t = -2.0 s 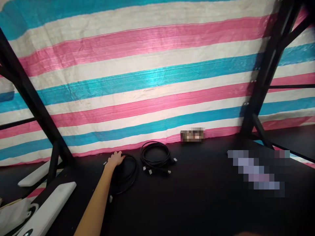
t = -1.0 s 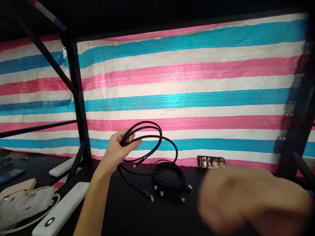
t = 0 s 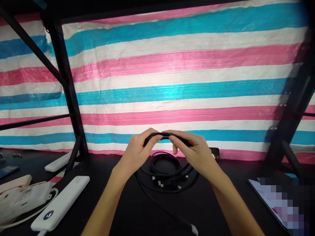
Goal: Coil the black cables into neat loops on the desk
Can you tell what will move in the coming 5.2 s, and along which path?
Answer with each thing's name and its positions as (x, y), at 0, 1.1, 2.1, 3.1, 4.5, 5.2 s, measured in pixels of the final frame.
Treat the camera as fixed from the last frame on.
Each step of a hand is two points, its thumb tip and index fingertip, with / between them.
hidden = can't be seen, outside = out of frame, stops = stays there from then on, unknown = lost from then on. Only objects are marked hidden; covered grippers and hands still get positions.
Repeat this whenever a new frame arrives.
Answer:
black HDMI cable: (166, 161) (181, 160) (170, 130) (168, 154) (161, 146) (170, 147)
left hand: (160, 136)/(161, 140) (174, 144)/(166, 150) (160, 130)/(154, 147) (159, 128)/(154, 151) (148, 122)/(134, 142) (152, 124)/(143, 146)
right hand: (169, 136)/(162, 132) (173, 136)/(173, 138) (200, 118)/(191, 115) (174, 133)/(166, 127) (176, 127)/(168, 127) (186, 125)/(177, 120)

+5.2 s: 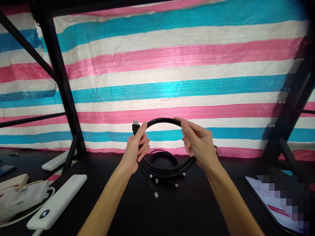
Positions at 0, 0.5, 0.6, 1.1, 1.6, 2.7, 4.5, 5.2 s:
black HDMI cable: (165, 146) (159, 142) (158, 139) (162, 141) (162, 150) (159, 162) (165, 157) (163, 155)
left hand: (147, 123)/(138, 145) (144, 123)/(131, 145) (141, 122)/(130, 145) (136, 120)/(135, 145) (150, 126)/(139, 145) (163, 137)/(147, 152) (164, 160)/(165, 170) (165, 161)/(165, 166)
right hand: (182, 123)/(173, 118) (176, 124)/(170, 126) (176, 124)/(170, 124) (191, 119)/(184, 138) (173, 128)/(168, 121) (161, 137)/(154, 146) unknown

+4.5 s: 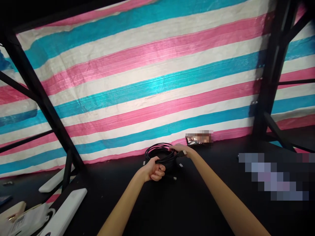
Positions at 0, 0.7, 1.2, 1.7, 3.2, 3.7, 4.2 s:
left hand: (160, 157)/(161, 166) (162, 158)/(161, 163) (166, 155)/(168, 163) (153, 148)/(156, 152) (150, 159)/(148, 158) stops

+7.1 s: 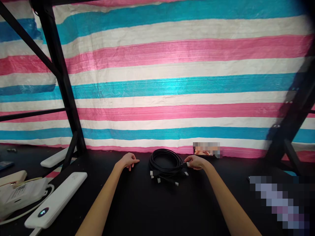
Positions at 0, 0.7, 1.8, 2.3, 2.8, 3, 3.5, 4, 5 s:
black HDMI cable: (165, 160) (165, 160) (166, 160) (166, 160) (165, 160) (164, 161) (131, 159) (120, 159) (123, 159)
stack of coiled black cables: (165, 166) (165, 166) (165, 166) (165, 166) (165, 166) (164, 167) (132, 164) (122, 165) (123, 165)
left hand: (142, 160)/(135, 163) (140, 162)/(137, 163) (143, 154)/(138, 159) (157, 156)/(154, 155) (176, 176)/(171, 172) (174, 177)/(167, 173) (139, 171)/(133, 172) (127, 169)/(120, 170) (124, 167)/(124, 164)

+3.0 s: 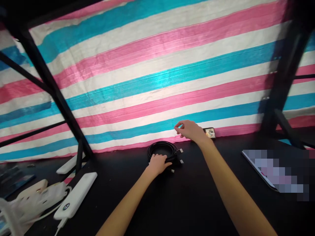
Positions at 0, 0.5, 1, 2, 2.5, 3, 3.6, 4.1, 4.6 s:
black HDMI cable: (162, 151) (133, 154) (123, 157) (124, 156) (124, 155) (125, 154) (125, 153) (125, 156) (124, 152)
stack of coiled black cables: (163, 156) (136, 158) (127, 160) (125, 161) (125, 160) (125, 159) (125, 157) (125, 160) (124, 156)
left hand: (172, 163)/(167, 161) (141, 163)/(136, 165) (130, 164)/(125, 166) (126, 162)/(127, 160) unknown
right hand: (175, 129)/(175, 130) (165, 131)/(165, 133) (167, 168)/(168, 171) (167, 175)/(169, 175) (167, 177)/(169, 177) (168, 178)/(170, 178) (168, 175)/(170, 177) stops

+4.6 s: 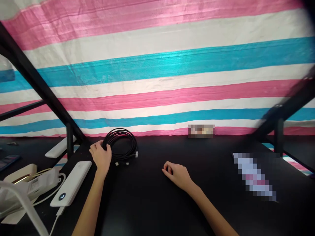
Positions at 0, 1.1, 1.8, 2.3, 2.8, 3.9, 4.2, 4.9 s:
left hand: (107, 145)/(103, 142) (120, 140)/(118, 138) (127, 138)/(124, 136) unknown
right hand: (164, 170)/(166, 172) (157, 160)/(161, 168) (134, 143)/(137, 141) (133, 142)/(135, 141) (135, 144)/(136, 143) (133, 147)/(134, 139) (126, 142)/(124, 134) (133, 145)/(135, 141)

